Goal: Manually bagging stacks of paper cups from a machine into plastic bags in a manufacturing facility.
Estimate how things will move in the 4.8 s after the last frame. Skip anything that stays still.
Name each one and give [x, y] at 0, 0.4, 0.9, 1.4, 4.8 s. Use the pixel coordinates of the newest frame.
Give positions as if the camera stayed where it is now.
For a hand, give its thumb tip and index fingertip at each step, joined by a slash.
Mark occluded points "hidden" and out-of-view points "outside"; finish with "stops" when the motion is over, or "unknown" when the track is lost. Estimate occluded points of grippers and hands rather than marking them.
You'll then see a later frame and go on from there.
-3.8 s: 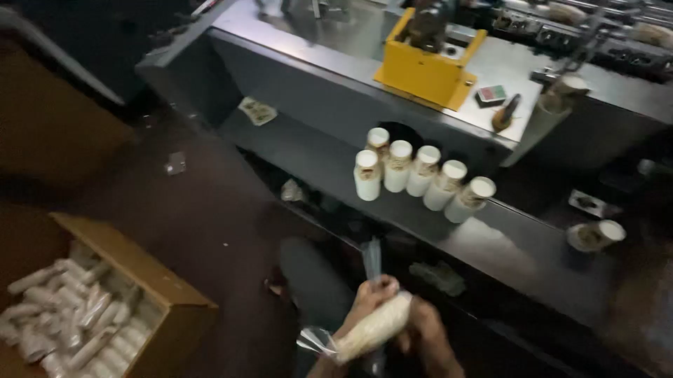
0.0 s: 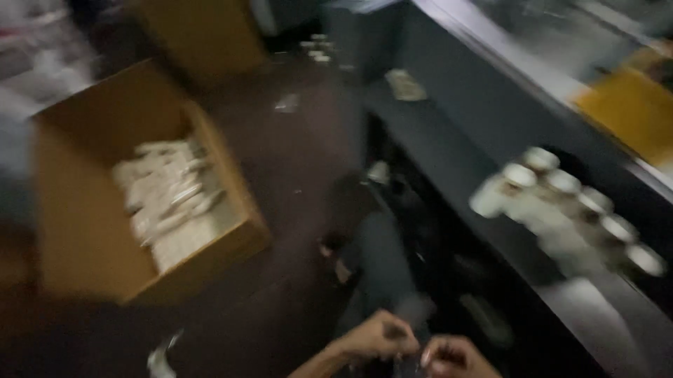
paper cup stack: [620, 269] [620, 269] [559, 304] [379, 347] hidden
clear plastic bag: [411, 357] [565, 305] [501, 310] [395, 302] hidden
left hand: [415, 345]/[413, 350] [557, 285]/[562, 289] [523, 298]/[524, 300] [405, 325]/[408, 322] [377, 307]/[380, 320]
right hand: [431, 365]/[429, 366] [617, 294]/[618, 288] [558, 299]/[580, 291] [438, 307]/[434, 306] unknown

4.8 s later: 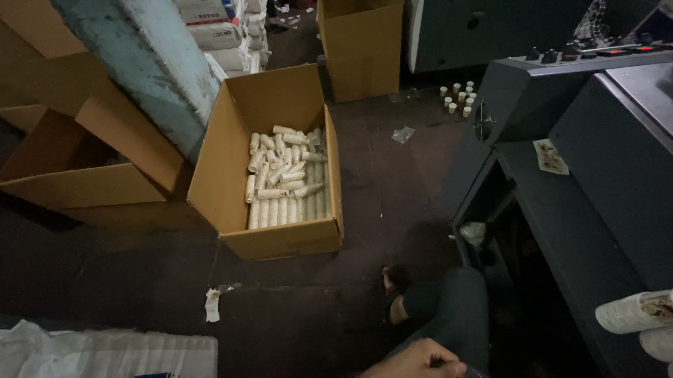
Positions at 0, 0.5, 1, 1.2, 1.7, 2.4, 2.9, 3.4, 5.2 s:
paper cup stack: [637, 312] [637, 312] [637, 312] [637, 312] [637, 312] [637, 312] [637, 312] outside hidden
clear plastic bag: hidden [472, 373] outside outside outside [643, 358] [625, 302] [496, 356] hidden
left hand: [462, 371]/outside [461, 369]/outside [465, 362]/[475, 370] outside outside [638, 317]/[641, 328] [602, 324]/[603, 322] outside [413, 281]/[409, 286]

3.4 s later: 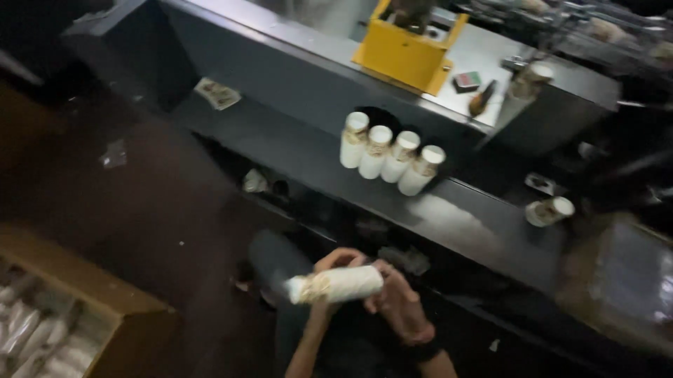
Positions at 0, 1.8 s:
left hand: [359, 259]/[359, 256] [223, 301]/[223, 311]
right hand: [393, 268]/[371, 264] [427, 265]/[436, 227]

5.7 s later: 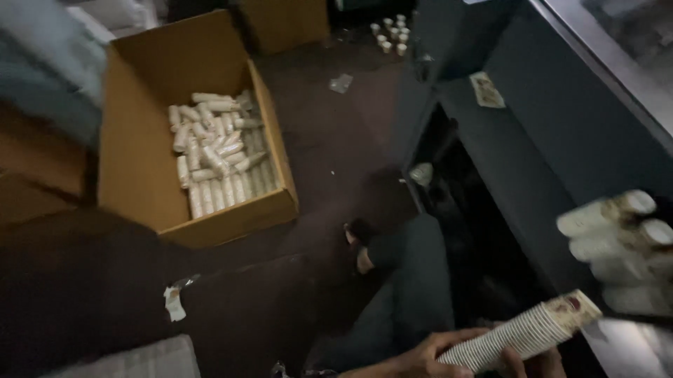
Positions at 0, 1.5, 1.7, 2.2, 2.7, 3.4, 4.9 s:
long paper cup stack: [520, 336] outside outside outside outside outside outside
printed paper cup stack: hidden hidden hidden hidden [524, 371] [525, 372] outside
left hand: [463, 368]/[487, 334] outside/[433, 370] outside/[416, 370] outside/[543, 364] outside/[531, 350] [520, 375]/[531, 357] [482, 323]/[502, 331]
right hand: [504, 347]/[523, 317] [500, 365]/[507, 333] [497, 358]/[492, 337] outside/[606, 370] [672, 370]/outside outside outside

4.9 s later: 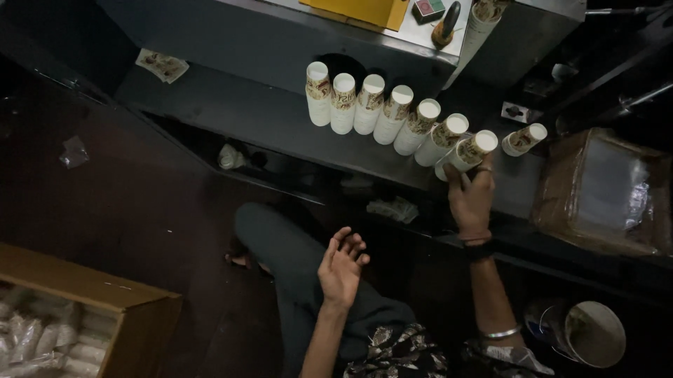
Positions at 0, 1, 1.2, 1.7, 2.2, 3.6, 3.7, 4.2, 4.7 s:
left hand: [333, 242]/[349, 230] [334, 242]/[349, 230] [333, 241]/[348, 230] [335, 241]/[351, 231] [336, 240]/[352, 230] [334, 237]/[350, 229] [332, 236]/[349, 229] [345, 229]/[361, 224] [332, 258]/[341, 236]
right hand: [446, 164]/[477, 143] [496, 144]/[532, 117] [445, 160]/[468, 144] [516, 162]/[553, 145] [456, 190]/[487, 180] [591, 183]/[606, 179] [586, 178]/[600, 173] unknown

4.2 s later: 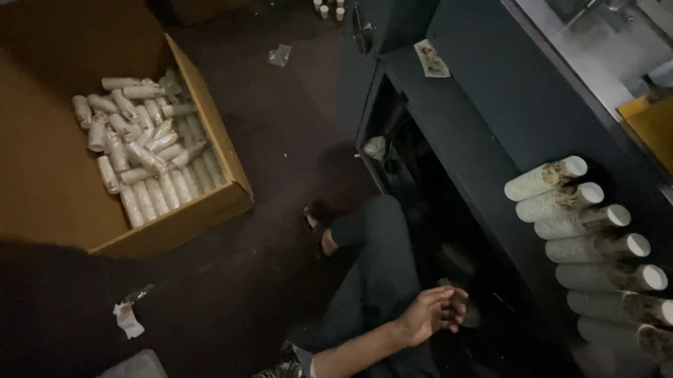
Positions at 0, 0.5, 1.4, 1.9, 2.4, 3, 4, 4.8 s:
clear plastic bag: hidden hidden [408, 309] [409, 308] [432, 303] [411, 279] [393, 315] [627, 363]
left hand: [450, 288]/[464, 296] [441, 302]/[454, 292] [398, 324]/[398, 308] [405, 312]/[418, 302] [397, 309]/[398, 307] [361, 258]/[369, 265] [401, 297]/[395, 308] [605, 342]/[599, 345]

